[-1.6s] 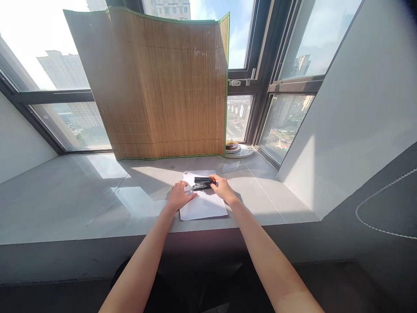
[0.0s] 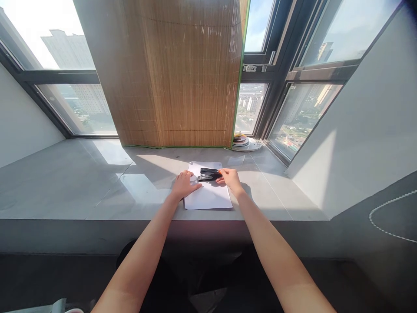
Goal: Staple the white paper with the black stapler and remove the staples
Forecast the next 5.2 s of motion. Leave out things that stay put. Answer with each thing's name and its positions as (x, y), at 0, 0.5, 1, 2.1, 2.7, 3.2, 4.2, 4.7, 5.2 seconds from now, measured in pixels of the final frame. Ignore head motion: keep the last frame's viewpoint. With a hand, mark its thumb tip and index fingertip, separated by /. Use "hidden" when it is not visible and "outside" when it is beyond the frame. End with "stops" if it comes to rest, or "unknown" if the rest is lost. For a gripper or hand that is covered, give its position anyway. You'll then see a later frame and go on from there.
black stapler: (210, 175) (209, 175) (210, 176) (201, 174) (210, 170) (209, 174) stops
left hand: (201, 184)/(195, 177) (200, 184)/(195, 177) (201, 185)/(195, 177) (182, 170)/(190, 169) (191, 169)/(193, 169) (198, 177)/(203, 170) (170, 163)/(168, 178) (173, 164)/(170, 179) (173, 162)/(169, 176)
right hand: (220, 169)/(217, 173) (219, 168)/(218, 170) (215, 180)/(213, 174) (212, 176)/(206, 177) (214, 178)/(214, 175) (210, 176)/(209, 172) (235, 160)/(235, 161) (233, 163)/(231, 160) (234, 157)/(233, 157)

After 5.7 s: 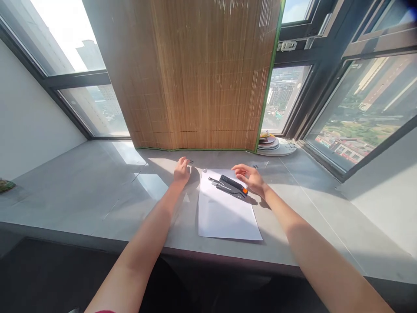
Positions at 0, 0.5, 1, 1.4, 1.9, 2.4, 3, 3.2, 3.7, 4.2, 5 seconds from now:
small strip of staples: (191, 162) (191, 164) (192, 167) (202, 167) (204, 169) (210, 175) (212, 180) (212, 180) hidden hidden hidden
left hand: (188, 169)/(191, 163) (188, 173)/(195, 164) (188, 169)/(193, 169) (200, 168)/(203, 167) (207, 169)/(212, 168) (213, 176)/(214, 176) (215, 184)/(217, 185) (215, 184)/(217, 185) (211, 185)/(212, 184) (207, 184)/(207, 184) (215, 184)/(214, 185)
right hand: (236, 174)/(233, 171) (234, 179)/(228, 168) (232, 182)/(227, 173) (228, 193)/(222, 180) (232, 188)/(226, 183) (232, 187)/(223, 181) (231, 187)/(223, 183) stops

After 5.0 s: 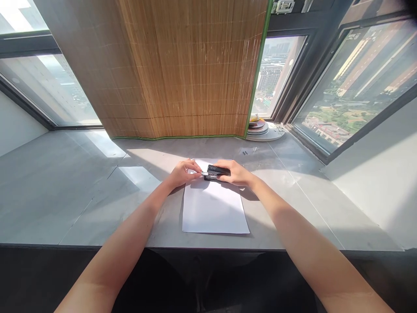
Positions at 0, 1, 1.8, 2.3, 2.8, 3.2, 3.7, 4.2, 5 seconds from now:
black stapler: (218, 173) (219, 175) (237, 173) (265, 174) stops
white paper: (213, 197) (213, 197) (233, 196) (265, 198) stops
left hand: (203, 175)/(202, 176) (189, 157)/(189, 160) (182, 156)/(180, 161) (183, 156)/(181, 161) (172, 149)/(166, 161) (174, 150)/(168, 161) (175, 152)/(170, 162) stops
right hand: (218, 177)/(213, 175) (219, 165)/(211, 166) (242, 184)/(234, 175) (270, 177)/(261, 169) (281, 156)/(286, 167) (280, 157)/(284, 168) stops

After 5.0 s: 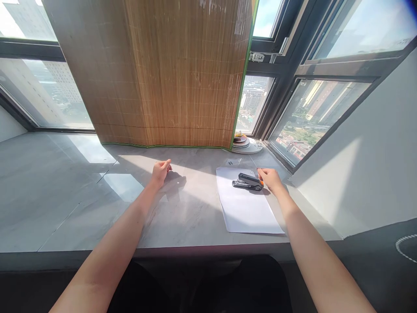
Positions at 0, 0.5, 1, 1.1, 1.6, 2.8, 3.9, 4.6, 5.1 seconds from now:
black stapler: (248, 183) (248, 183) (248, 183) (248, 183) (212, 186) hidden (186, 196) (195, 203) (195, 200)
white paper: (247, 201) (247, 201) (247, 201) (247, 201) (200, 207) hidden (179, 217) (186, 217) (187, 215)
left hand: (171, 160)/(166, 171) (171, 160)/(166, 170) (171, 160)/(166, 170) (169, 161)/(166, 171) (118, 187)/(122, 180) (117, 187)/(118, 182) (124, 189)/(130, 188) (164, 198)/(164, 190) (161, 196)/(163, 189)
right hand: (256, 168)/(260, 178) (243, 166)/(241, 162) (234, 169)/(229, 161) (232, 170)/(228, 162) (206, 171)/(201, 164) unknown

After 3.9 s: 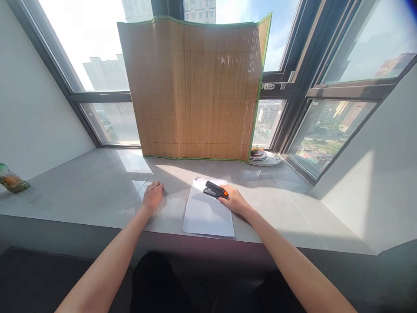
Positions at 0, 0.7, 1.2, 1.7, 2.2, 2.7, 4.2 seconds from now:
black stapler: (216, 191) (221, 192) (220, 191) (220, 191) (221, 192) (220, 192) (207, 196)
left hand: (163, 189)/(166, 189) (193, 198)/(192, 192) (190, 196)/(192, 191) (193, 197)/(193, 190) (195, 198)/(193, 190) (195, 198)/(193, 190) (186, 185)/(197, 185)
right hand: (220, 198)/(217, 187) (226, 197)/(221, 189) (234, 185)/(230, 185) (230, 189)/(230, 189) (229, 189)/(235, 191) (228, 190)/(229, 186) (219, 201)/(211, 197)

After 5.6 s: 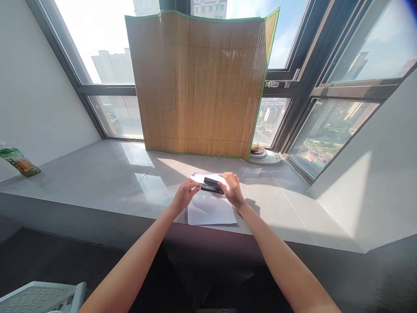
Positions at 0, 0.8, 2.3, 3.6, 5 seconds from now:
left hand: (201, 187)/(202, 188) (217, 184)/(209, 182) (170, 184)/(164, 181) (177, 178)/(181, 179) (197, 183)/(201, 183)
right hand: (219, 184)/(217, 177) (218, 189)/(213, 186) (234, 185)/(234, 188) (230, 182)/(237, 186) (215, 187)/(218, 183)

